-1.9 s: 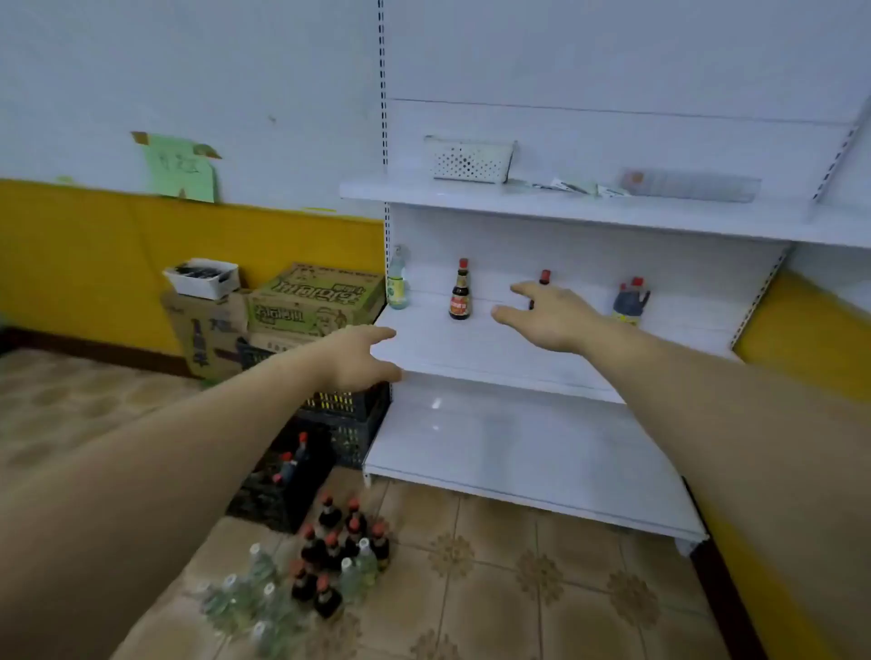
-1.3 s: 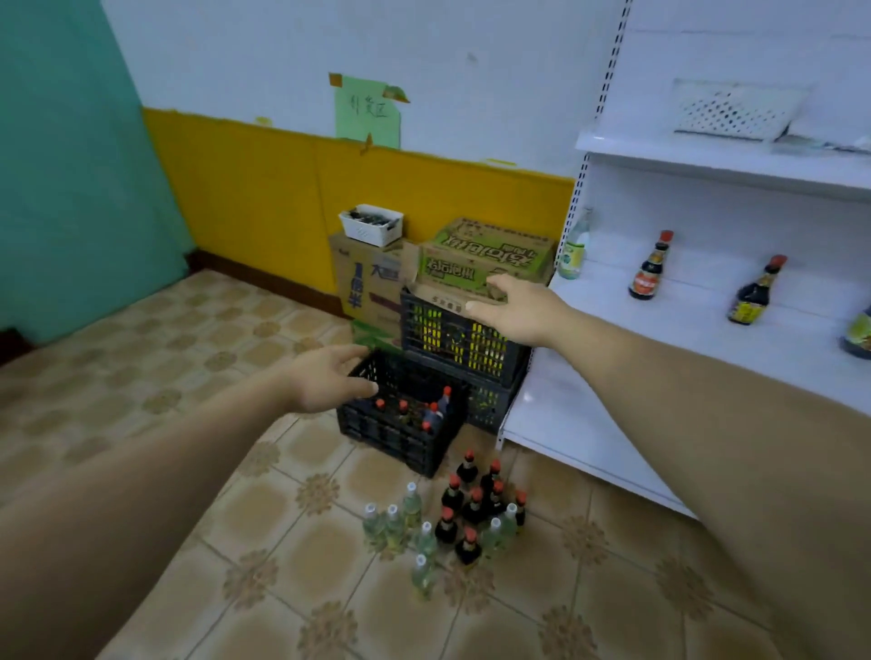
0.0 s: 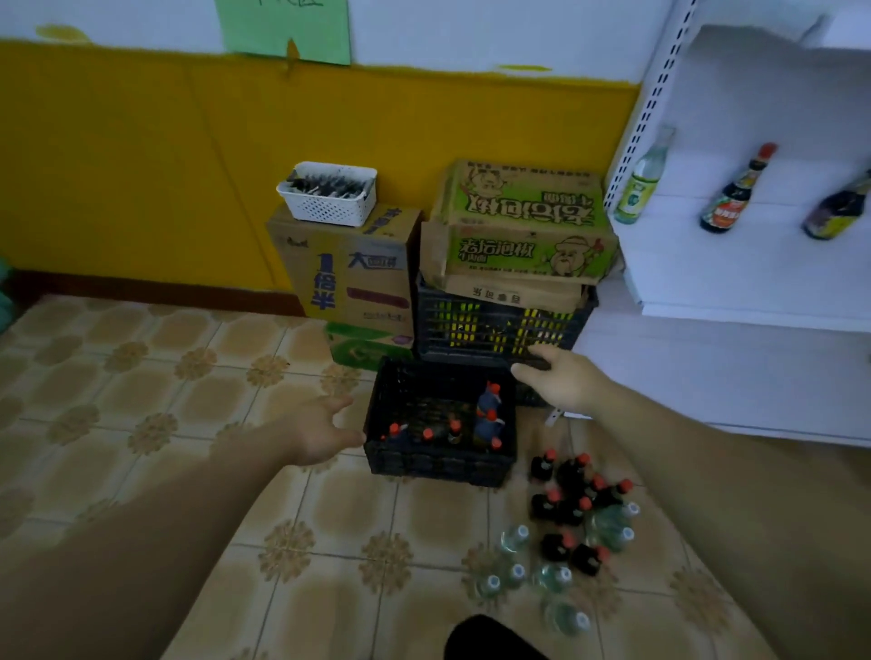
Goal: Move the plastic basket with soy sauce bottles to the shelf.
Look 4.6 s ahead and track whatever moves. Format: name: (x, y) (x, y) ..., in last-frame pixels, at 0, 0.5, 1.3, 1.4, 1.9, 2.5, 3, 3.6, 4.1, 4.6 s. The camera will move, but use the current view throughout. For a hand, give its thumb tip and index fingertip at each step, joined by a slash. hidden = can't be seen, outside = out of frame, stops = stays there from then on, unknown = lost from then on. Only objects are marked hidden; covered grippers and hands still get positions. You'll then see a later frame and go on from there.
black plastic basket: (441, 423) (441, 423) (439, 428) (437, 429) (441, 430) (443, 434) (421, 422) (415, 365) (503, 515) outside
left hand: (369, 429)/(350, 391) (378, 373)/(365, 354) (384, 419)/(379, 406) (382, 421)/(378, 407) (384, 419)/(380, 401) (381, 420)/(379, 403) (348, 401)/(350, 381) (313, 291)/(329, 268) (393, 364)/(431, 341) (562, 578)/(631, 565)
right hand: (509, 363)/(528, 344) (503, 342)/(515, 342) (502, 398)/(514, 393) (501, 397)/(517, 390) (503, 398)/(519, 385) (497, 398)/(518, 388) (478, 387)/(504, 380) (488, 355)/(538, 360) outside unknown

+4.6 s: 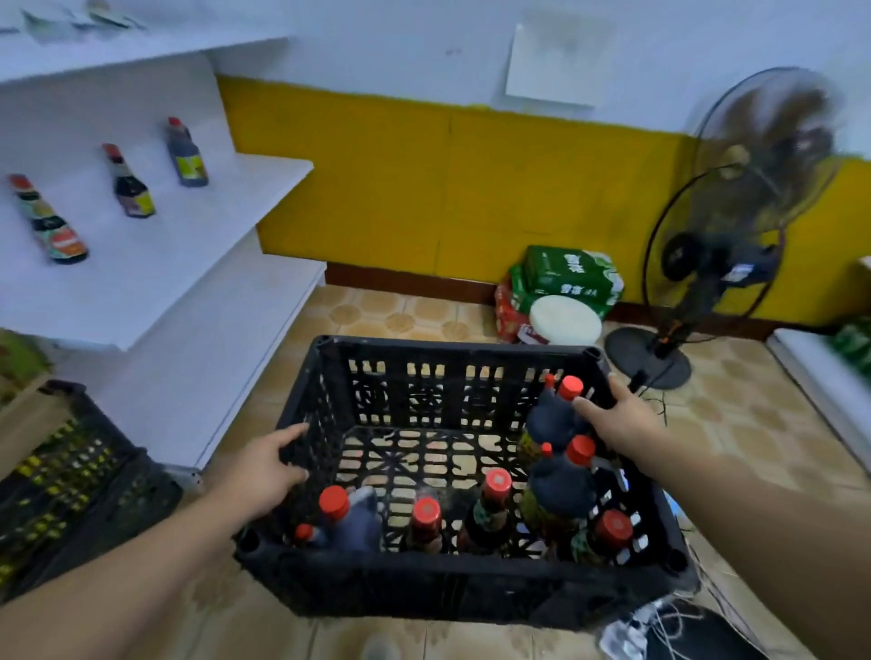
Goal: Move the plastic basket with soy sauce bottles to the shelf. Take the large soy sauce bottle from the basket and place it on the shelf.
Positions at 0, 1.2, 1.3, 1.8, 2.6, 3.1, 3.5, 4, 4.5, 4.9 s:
black plastic basket: (460, 479) (457, 299) (453, 290) (430, 264) (388, 282) (381, 315) (381, 322) (384, 323) (358, 306) (358, 306)
large light soy sauce jug: (348, 525) (348, 525) (348, 525) (348, 525) (348, 525) (348, 525) (348, 525) (348, 525) (351, 293) (352, 267)
left hand: (304, 476)/(309, 424) (378, 236)/(375, 214) (374, 225)/(372, 205) (365, 194)/(363, 180) (335, 222)/(333, 210) (338, 267)/(337, 257) (339, 278)/(337, 269) (343, 280)/(338, 276) (343, 286)/(342, 289) (347, 275)/(336, 264)
right hand: (574, 397)/(606, 373) (523, 211)/(548, 201) (513, 206)/(537, 198) (480, 185)/(499, 179) (423, 215)/(441, 211) (414, 262)/(427, 258) (411, 273)/(424, 267) (409, 274)/(422, 269) (350, 293)/(348, 294) (355, 264)/(359, 266)

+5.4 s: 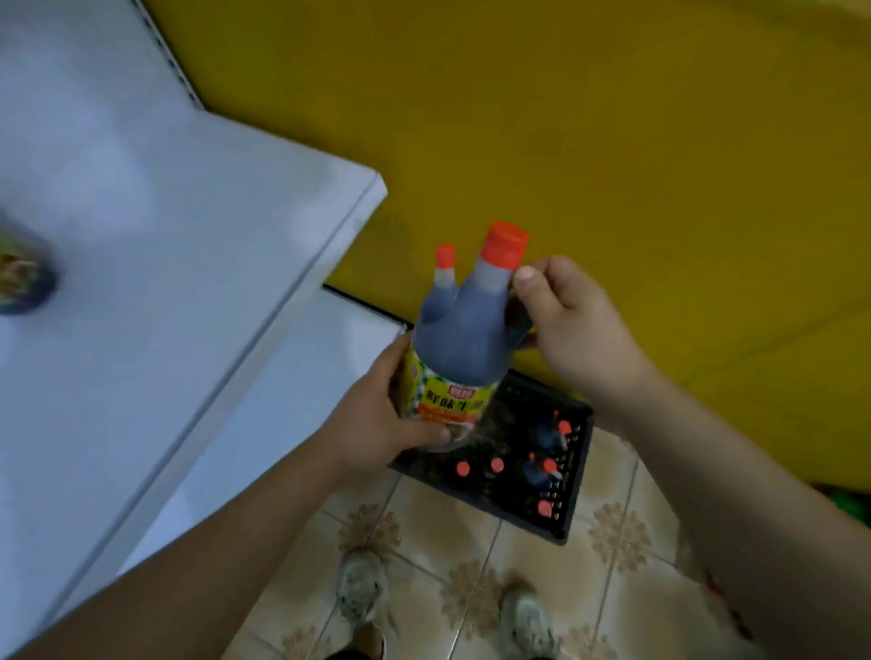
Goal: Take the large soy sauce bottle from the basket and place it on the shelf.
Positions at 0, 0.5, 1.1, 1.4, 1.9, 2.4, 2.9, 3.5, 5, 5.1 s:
large light soy sauce jug: (460, 347) (324, 200) outside (73, 297) (126, 265) (85, 229) (21, 186) outside outside outside

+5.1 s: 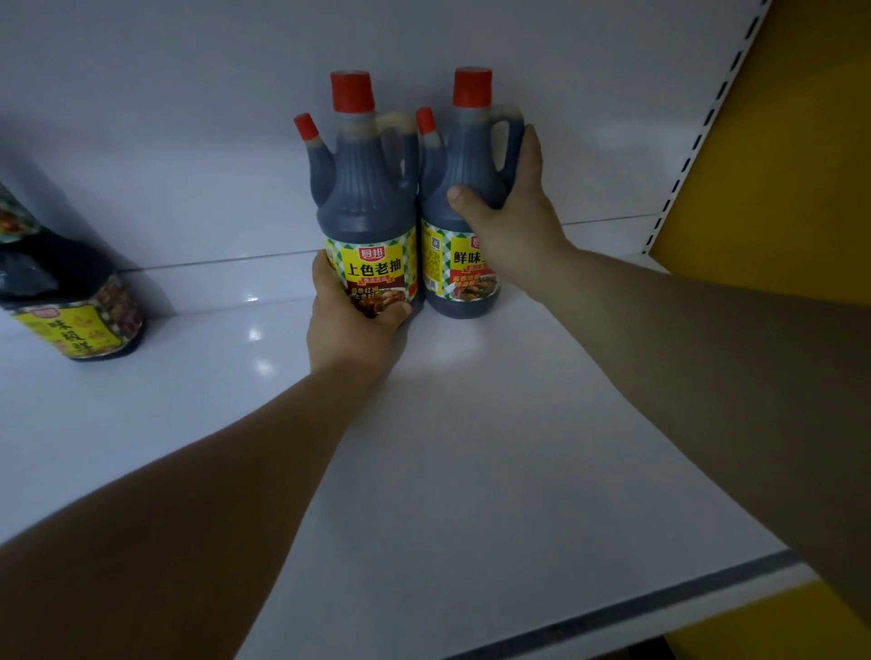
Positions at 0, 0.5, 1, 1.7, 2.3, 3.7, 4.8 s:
left hand: (407, 300)/(343, 248) (423, 378)/(367, 282) outside outside outside unknown
right hand: (455, 192)/(529, 130) (538, 283)/(599, 235) outside outside outside unknown

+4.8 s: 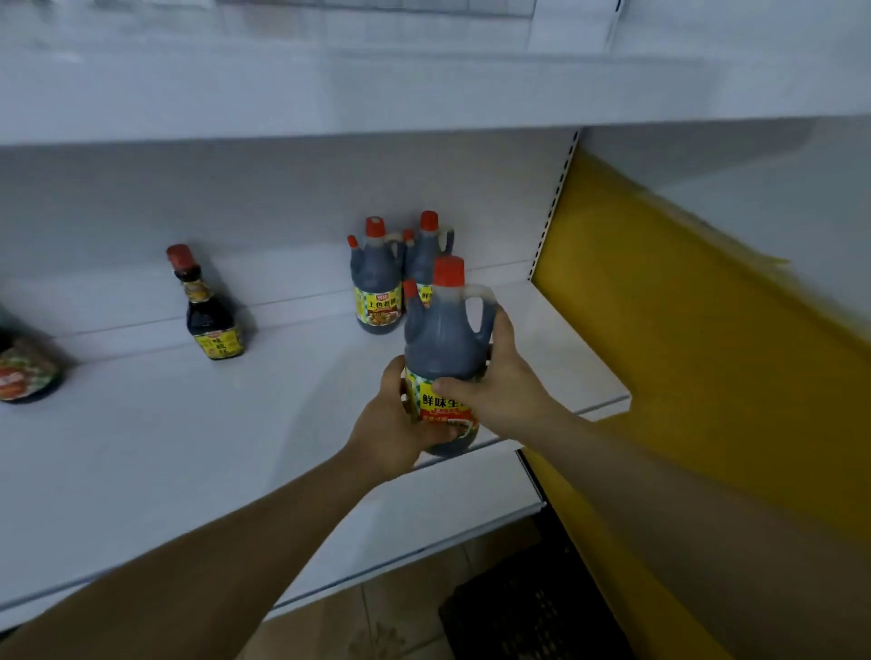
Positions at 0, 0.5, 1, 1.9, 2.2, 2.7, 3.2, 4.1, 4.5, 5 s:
large light soy sauce jug: (446, 362) (483, 335) (486, 304) (470, 264) stops
left hand: (460, 429)/(419, 354) (489, 386)/(461, 334) (457, 334)/(427, 294) (456, 336)/(424, 295) (453, 335)/(422, 294) (455, 337)/(424, 295) (474, 378)/(456, 331) outside outside outside
right hand: (429, 381)/(478, 296) (474, 353)/(506, 296) (473, 322)/(497, 288) (460, 277)/(480, 252) (458, 286)/(489, 252) (460, 288)/(496, 256) (507, 353)/(541, 327) outside outside outside

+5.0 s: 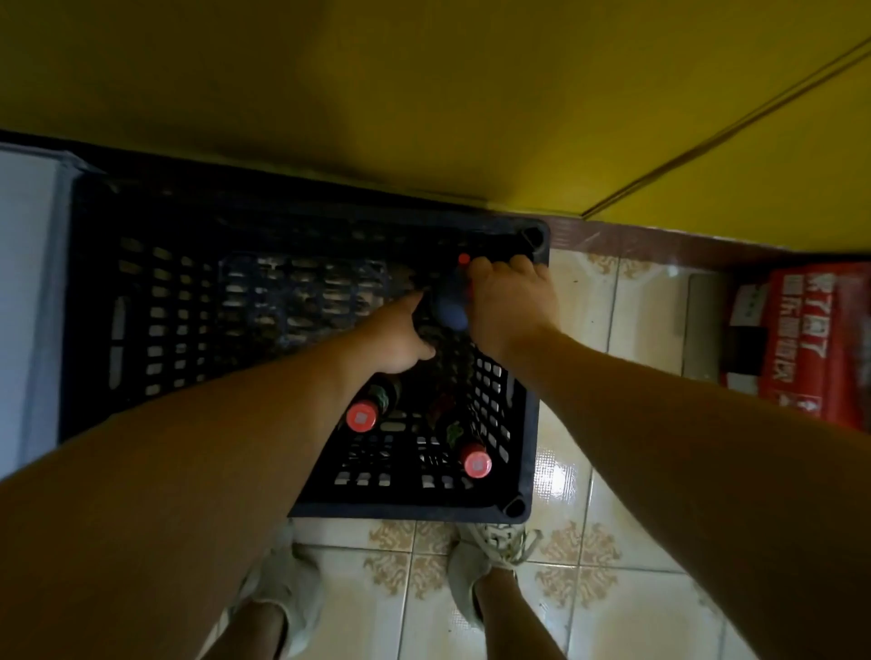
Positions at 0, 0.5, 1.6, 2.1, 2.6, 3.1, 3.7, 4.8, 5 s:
large dark soy sauce jug: (449, 308) (412, 315) hidden hidden hidden hidden hidden hidden hidden
left hand: (435, 347)/(418, 287) (385, 462)/(365, 204) unknown

